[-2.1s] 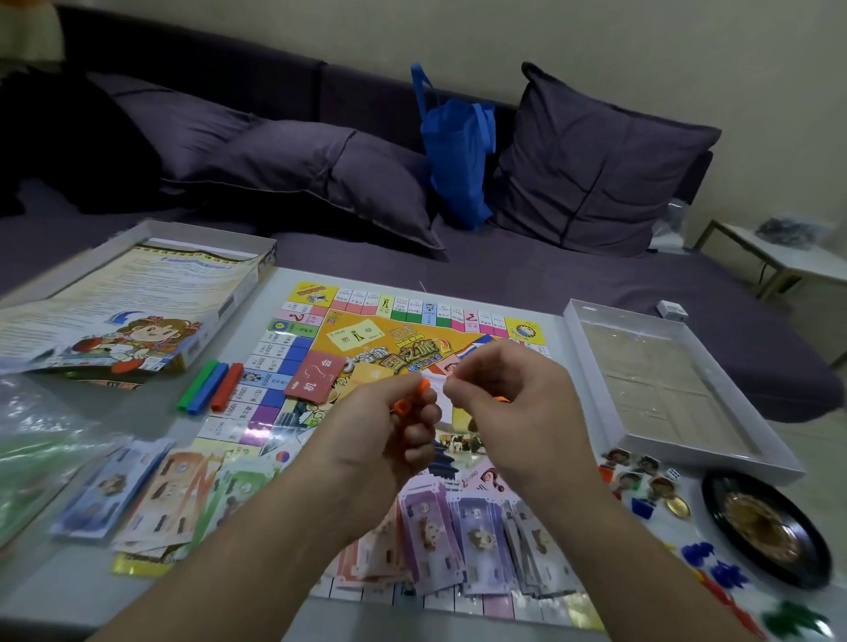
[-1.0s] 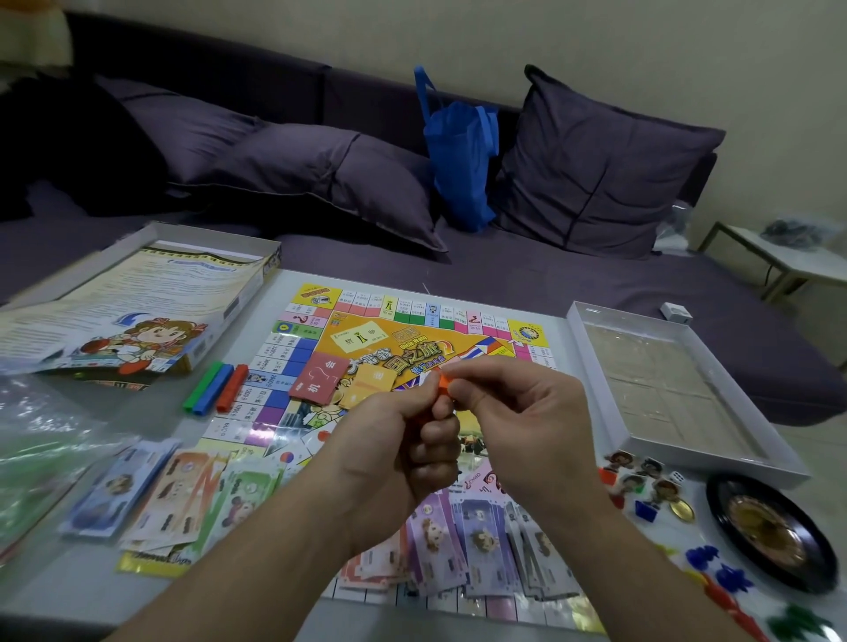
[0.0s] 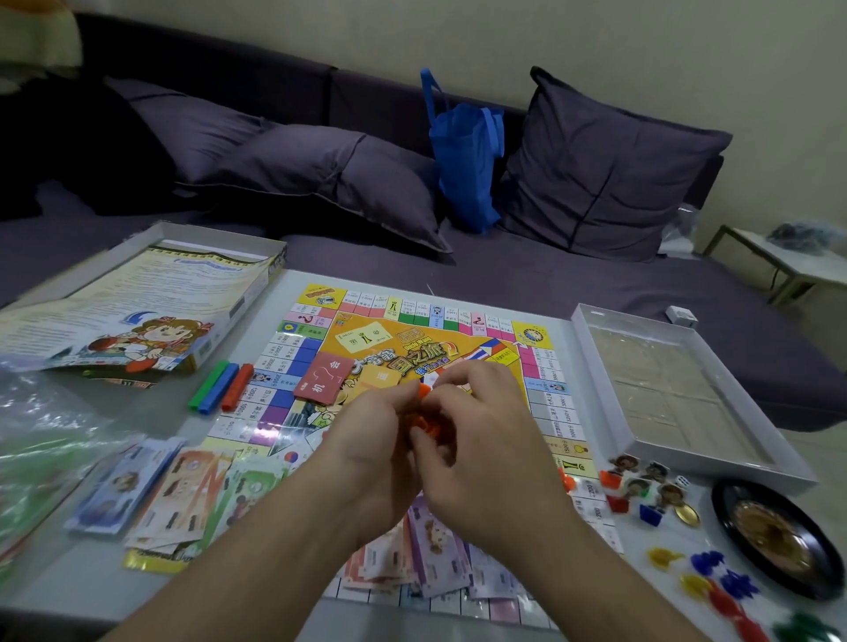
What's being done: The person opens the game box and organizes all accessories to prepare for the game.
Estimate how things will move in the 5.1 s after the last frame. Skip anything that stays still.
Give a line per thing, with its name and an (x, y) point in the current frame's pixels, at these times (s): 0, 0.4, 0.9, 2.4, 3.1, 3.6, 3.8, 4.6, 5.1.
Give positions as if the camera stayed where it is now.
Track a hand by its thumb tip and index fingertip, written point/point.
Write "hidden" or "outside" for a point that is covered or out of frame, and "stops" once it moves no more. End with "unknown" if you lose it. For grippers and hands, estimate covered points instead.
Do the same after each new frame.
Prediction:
stack of orange plastic game houses: (423, 410) (425, 393) (466, 395) (429, 398) (437, 399) (464, 399) (467, 400) (457, 395) (418, 385)
left hand: (423, 382)/(462, 397) (434, 387)/(442, 408) (476, 401)/(473, 431) (440, 372)/(449, 391) (443, 388)/(458, 408) (464, 405)/(469, 424) (467, 410)/(470, 433) (462, 403)/(470, 423) (423, 369)/(439, 380)
right hand: (415, 431)/(419, 414) (453, 386)/(450, 382) (482, 385)/(472, 372) (465, 387)/(459, 348) (476, 388)/(477, 383) (485, 389)/(474, 378) (483, 389)/(473, 379) (467, 415)/(467, 389) (429, 428)/(424, 404)

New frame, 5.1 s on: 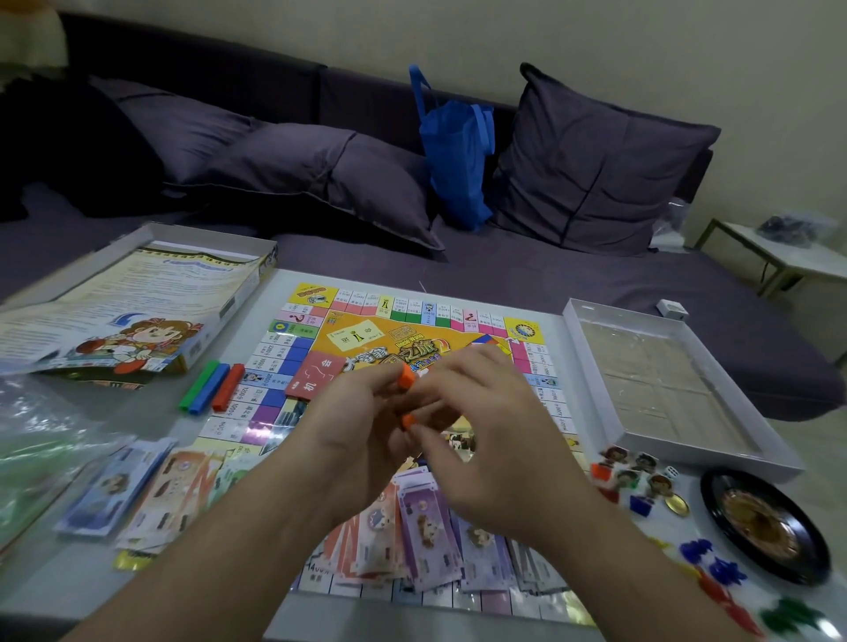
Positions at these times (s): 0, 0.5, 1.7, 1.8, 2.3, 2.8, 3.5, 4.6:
stack of orange plastic game houses: (406, 381) (432, 375) (448, 385) (446, 381) (413, 392) (430, 395) (454, 403) (450, 411)
small orange plastic game house: (498, 435) (498, 435) (498, 435) (498, 435) (498, 435) (482, 419) (462, 398) hidden
left hand: (411, 365)/(428, 376) (431, 384)/(435, 389) (442, 400)/(454, 382) (447, 391)/(456, 379) (416, 402)/(415, 391) (425, 402)/(434, 402) (450, 404)/(466, 399) (453, 407)/(459, 410)
right hand: (417, 423)/(412, 399) (470, 367)/(467, 353) (461, 384)/(455, 376) (463, 378)/(452, 367) (570, 400)/(535, 377) (480, 406)/(477, 399) (466, 401)/(472, 395) (560, 469)/(541, 462)

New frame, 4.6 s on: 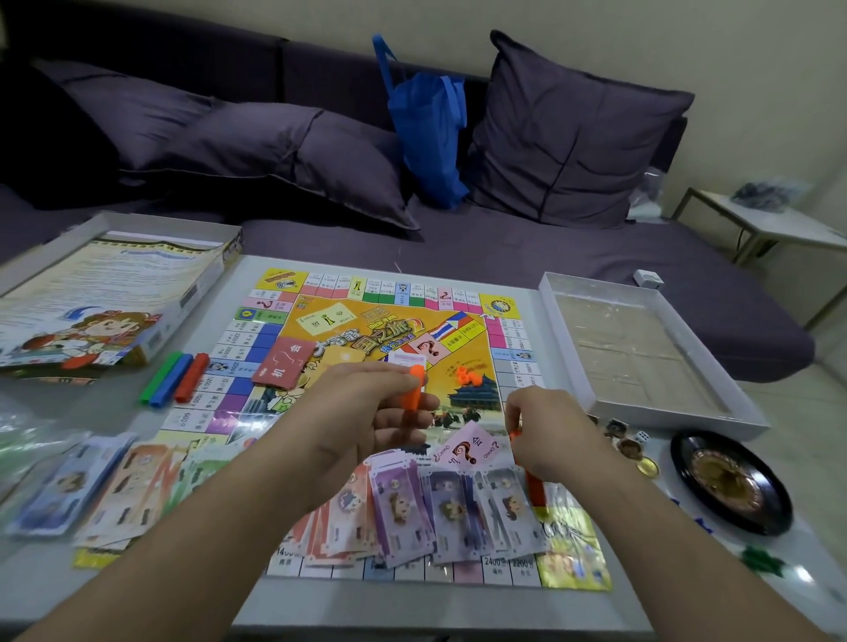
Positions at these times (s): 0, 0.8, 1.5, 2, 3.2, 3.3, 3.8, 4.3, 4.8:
stack of orange plastic game houses: (414, 388) (421, 376) (424, 378) (420, 382) (412, 371) (412, 369) (412, 377) (423, 391) (384, 380)
small orange plastic game house: (516, 433) (434, 370) (431, 372) hidden hidden hidden hidden hidden hidden
small orange plastic game house: hidden hidden hidden hidden (442, 344) (441, 353) (429, 376) hidden hidden
left hand: (416, 384)/(424, 387) (416, 378)/(423, 380) (416, 387)/(430, 389) (411, 401)/(426, 411) (416, 367)/(433, 382) (414, 364)/(428, 379) (413, 375)/(422, 396) (418, 393)/(422, 411) (407, 357)/(417, 377)
right hand: (533, 440)/(514, 435) (448, 363)/(430, 356) (438, 369)/(426, 365) (439, 377)/(424, 376) (449, 351)/(446, 341) (445, 360)/(447, 348) (433, 382)/(436, 370) (430, 393)/(425, 380) (499, 358)/(480, 348)

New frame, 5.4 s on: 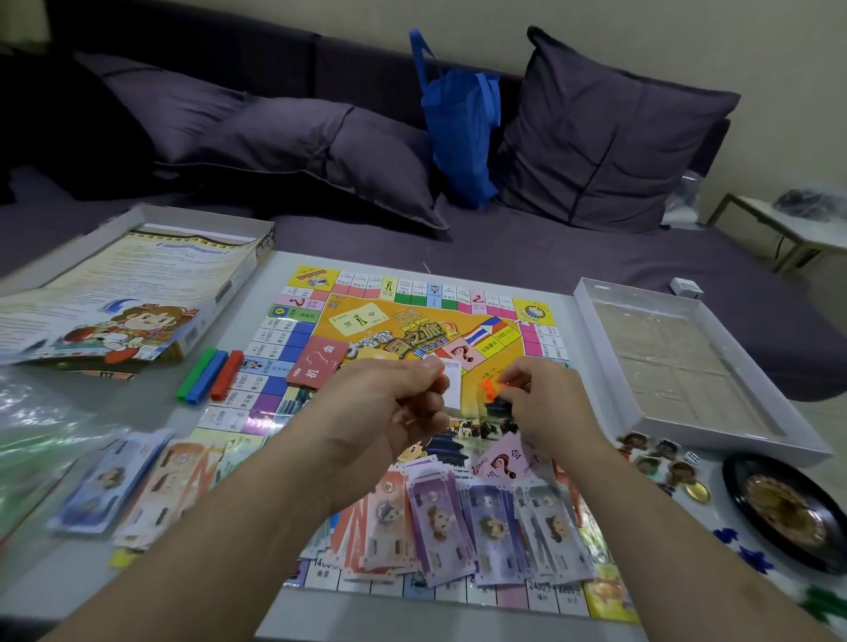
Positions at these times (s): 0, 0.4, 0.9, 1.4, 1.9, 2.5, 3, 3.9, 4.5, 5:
stack of orange plastic game houses: (430, 384) (426, 367) (437, 371) (442, 377) (438, 384) (440, 384) (450, 377) (454, 376) (449, 387) (435, 378)
small orange plastic game house: (498, 388) (485, 356) (467, 370) (460, 374) (465, 380) (463, 383) hidden hidden hidden hidden
left hand: (439, 370)/(450, 386) (434, 368)/(447, 372) (448, 373)/(465, 380) (445, 382)/(460, 406) (445, 388)/(456, 408) (444, 391)/(457, 409) (449, 383)/(465, 403) (451, 382)/(468, 404) (467, 393)/(471, 411) (452, 373)/(451, 394)
right hand: (507, 386)/(500, 381) (481, 367)/(482, 350) (464, 383)/(467, 357) (465, 382)/(458, 355) (468, 389)/(459, 367) (474, 387)/(457, 362) (464, 380)/(453, 353) (460, 388)/(465, 352) (465, 394)/(447, 357) (566, 400)/(535, 374)

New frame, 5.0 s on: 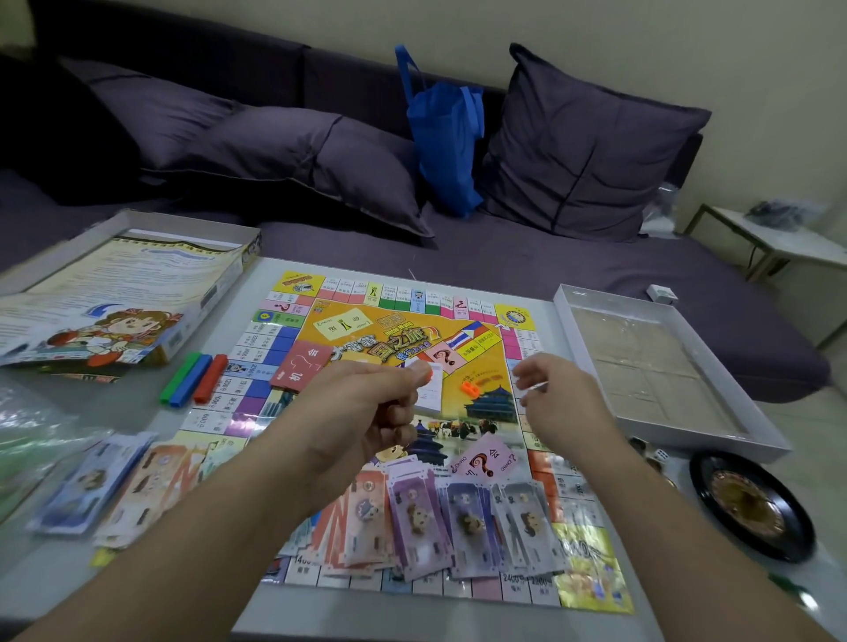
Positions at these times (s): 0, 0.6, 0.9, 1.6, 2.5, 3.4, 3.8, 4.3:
stack of orange plastic game houses: (412, 379) (404, 365) (402, 366) (425, 370) (391, 382) (410, 392) (399, 390) (388, 395)
small orange plastic game house: (470, 388) hidden hidden (435, 359) hidden hidden hidden hidden
small orange plastic game house: hidden hidden (464, 411) hidden hidden (435, 357) hidden hidden
left hand: (428, 373)/(427, 393) (409, 358)/(414, 364) (409, 359)/(412, 367) (429, 366)/(444, 388) (404, 361)/(412, 361) (421, 369)/(440, 378) (421, 376)/(438, 385) (420, 349)/(440, 378)
right hand: (541, 401)/(512, 376) (470, 397)/(461, 401) (464, 365)/(456, 361) (444, 358)/(431, 363) (471, 416)/(467, 422) (443, 367)/(432, 355) (439, 364)/(430, 355) (418, 366)/(419, 359)

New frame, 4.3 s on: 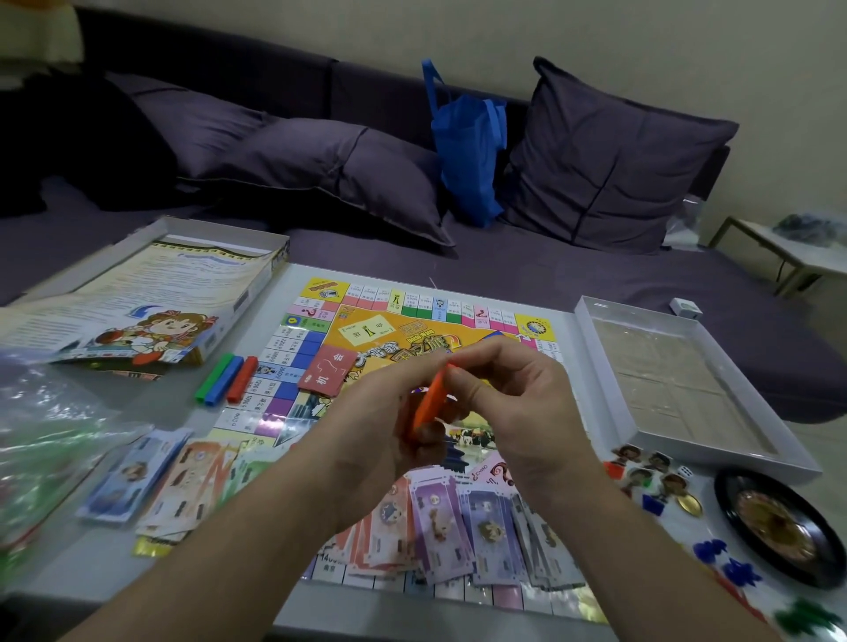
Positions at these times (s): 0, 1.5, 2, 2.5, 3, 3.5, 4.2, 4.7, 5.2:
stack of orange plastic game houses: (430, 401) (268, 379) hidden hidden hidden (246, 381) stops
stack of blue play money: (134, 473) (134, 473) (134, 473) (134, 473) (134, 473) (134, 473) (134, 473) (126, 451) hidden
left hand: (450, 357)/(467, 387) (146, 316)/(163, 335) unknown
right hand: (447, 374)/(449, 367) (265, 365)/(274, 387) unknown

